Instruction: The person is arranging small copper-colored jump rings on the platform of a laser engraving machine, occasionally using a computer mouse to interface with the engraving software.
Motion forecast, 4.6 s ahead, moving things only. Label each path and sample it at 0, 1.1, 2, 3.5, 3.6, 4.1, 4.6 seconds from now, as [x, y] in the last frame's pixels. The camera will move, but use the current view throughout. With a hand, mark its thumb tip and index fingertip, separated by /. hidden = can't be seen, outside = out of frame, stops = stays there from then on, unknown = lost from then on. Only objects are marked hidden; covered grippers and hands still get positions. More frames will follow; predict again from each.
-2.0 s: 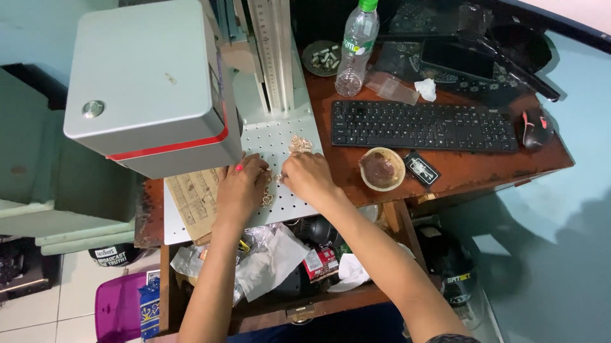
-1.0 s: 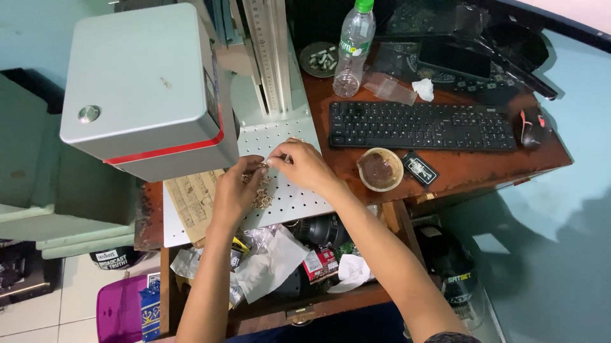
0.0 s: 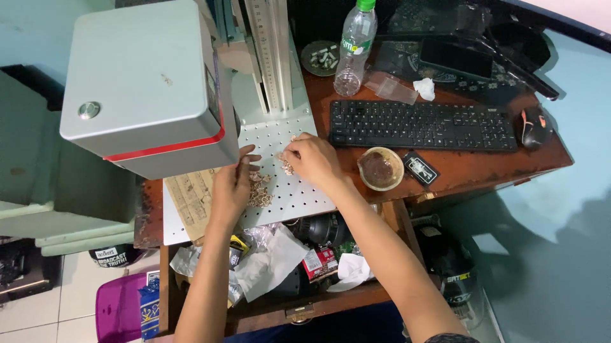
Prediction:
small copper ring: hidden hidden hidden hidden [263, 174] [275, 164] hidden
left hand: [246, 161]/[254, 148] [247, 158]/[253, 156] [266, 171]/[264, 160] [247, 161]/[249, 155] [259, 167]/[257, 158] [260, 169]/[261, 161] [248, 163]/[253, 162]
right hand: [287, 156]/[286, 156] [272, 194]/[269, 185] [272, 163]/[267, 158] [266, 187]/[267, 187] [269, 179]/[266, 181] [281, 165]/[280, 164] [258, 205]/[261, 200]

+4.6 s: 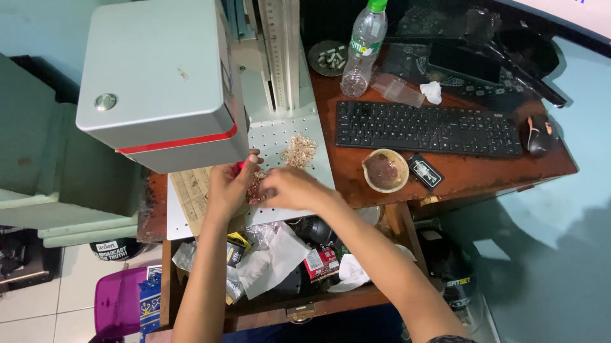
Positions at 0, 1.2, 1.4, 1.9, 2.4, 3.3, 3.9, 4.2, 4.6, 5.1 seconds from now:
small copper ring: hidden [262, 161] [283, 155] hidden hidden hidden hidden hidden hidden hidden
left hand: [254, 160]/[259, 160] [267, 169]/[262, 158] [263, 167]/[261, 159] [264, 166]/[258, 154] [255, 157]/[256, 149] [255, 159]/[259, 155] [271, 168]/[269, 164] [257, 165]/[260, 171] [258, 162]/[260, 161] [236, 160]/[241, 158]
right hand: [263, 203]/[265, 198] [270, 159]/[267, 157] [287, 157]/[287, 151] [273, 174]/[269, 157] [293, 158]/[292, 155] [267, 183]/[268, 180] [268, 160]/[267, 163] [277, 155]/[275, 153] [276, 155]/[274, 158] [252, 193]/[251, 195]

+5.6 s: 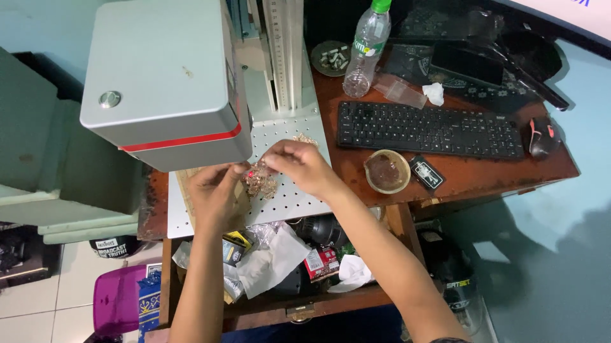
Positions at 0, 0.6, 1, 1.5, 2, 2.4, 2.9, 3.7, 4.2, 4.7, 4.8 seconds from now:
small copper ring: [258, 165] [253, 209] [264, 220] [288, 225] [292, 237] [293, 234] [296, 231] [299, 230] [302, 221] stops
left hand: [244, 166]/[241, 163] [249, 213]/[247, 207] [258, 224]/[259, 219] [280, 230]/[271, 214] [285, 238]/[279, 226] [286, 234]/[282, 225] [294, 232]/[286, 224] [288, 235]/[288, 224] [290, 227]/[294, 214] stops
right hand: [265, 162]/[261, 163] [258, 207]/[259, 207] [272, 216]/[270, 214] [310, 228]/[306, 222] [307, 236]/[302, 228] [304, 230]/[300, 227] [305, 226]/[301, 225] [309, 224]/[304, 227] [315, 215]/[309, 222] [315, 211]/[306, 214] [315, 211]/[306, 213]

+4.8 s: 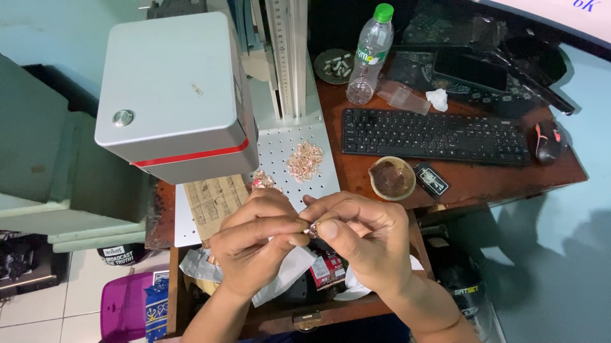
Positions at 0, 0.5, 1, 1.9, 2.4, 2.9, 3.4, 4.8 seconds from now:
small copper ring: [312, 231] [313, 233] [311, 234] [299, 227] [313, 175] hidden hidden hidden
left hand: [299, 237]/[303, 225] [300, 242]/[306, 230] [297, 235]/[307, 227] [283, 221]/[288, 219] [304, 188]/[309, 180] [260, 175]/[258, 158] [248, 180]/[252, 156] [251, 182]/[246, 184]
right hand: [323, 224]/[314, 226] [326, 229]/[317, 228] [322, 228]/[323, 238] [303, 218]/[306, 237] [315, 171]/[313, 180] [299, 166]/[305, 160] [279, 196]/[278, 193] [262, 200]/[260, 190]

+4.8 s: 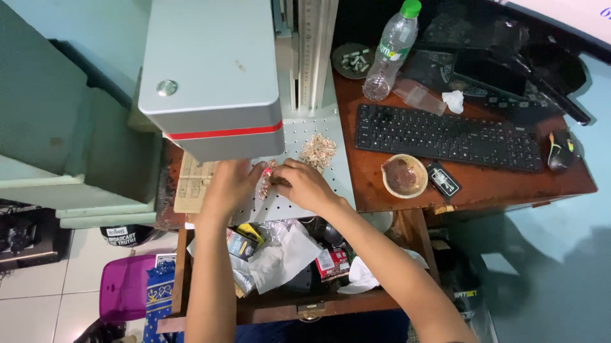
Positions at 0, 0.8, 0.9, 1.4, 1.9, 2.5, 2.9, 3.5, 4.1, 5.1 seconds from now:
left hand: [265, 171]/[259, 172] [284, 168]/[280, 165] [286, 168]/[282, 165] [294, 174]/[294, 167] [283, 166]/[284, 160] [269, 159]/[265, 162] [256, 160]/[255, 161] [266, 161]/[263, 159] [282, 172]/[281, 161] [274, 179]/[282, 178]
right hand: [274, 189]/[272, 179] [307, 161]/[301, 154] [312, 157]/[308, 153] [298, 163]/[294, 159] [312, 153]/[312, 151] [289, 138]/[295, 135] [298, 151]/[295, 150] [279, 178]/[279, 178] [299, 165]/[294, 159] [304, 167]/[297, 162]

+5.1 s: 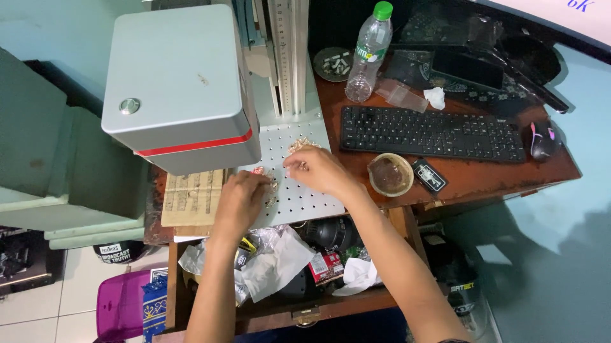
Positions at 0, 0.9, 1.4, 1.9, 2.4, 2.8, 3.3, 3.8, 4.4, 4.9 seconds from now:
tangled copper rings: hidden hidden hidden [309, 195] [326, 262] [327, 267] [330, 271] [335, 269] [334, 271] [333, 276]
left hand: [262, 186]/[270, 184] [260, 182]/[264, 174] [273, 191]/[276, 185] [302, 201]/[302, 191] [315, 262]/[323, 238] [318, 269]/[325, 248] [320, 273]/[327, 254] [330, 282]/[332, 259] [338, 293]/[331, 259] [337, 296]/[329, 259]
right hand: [290, 172]/[283, 167] [291, 179]/[285, 174] [304, 164]/[302, 157] [313, 202]/[312, 194] [343, 264]/[341, 249] [348, 268]/[339, 255] [350, 272]/[342, 257] [353, 268]/[342, 257] [349, 269]/[340, 257] [348, 270]/[339, 258]

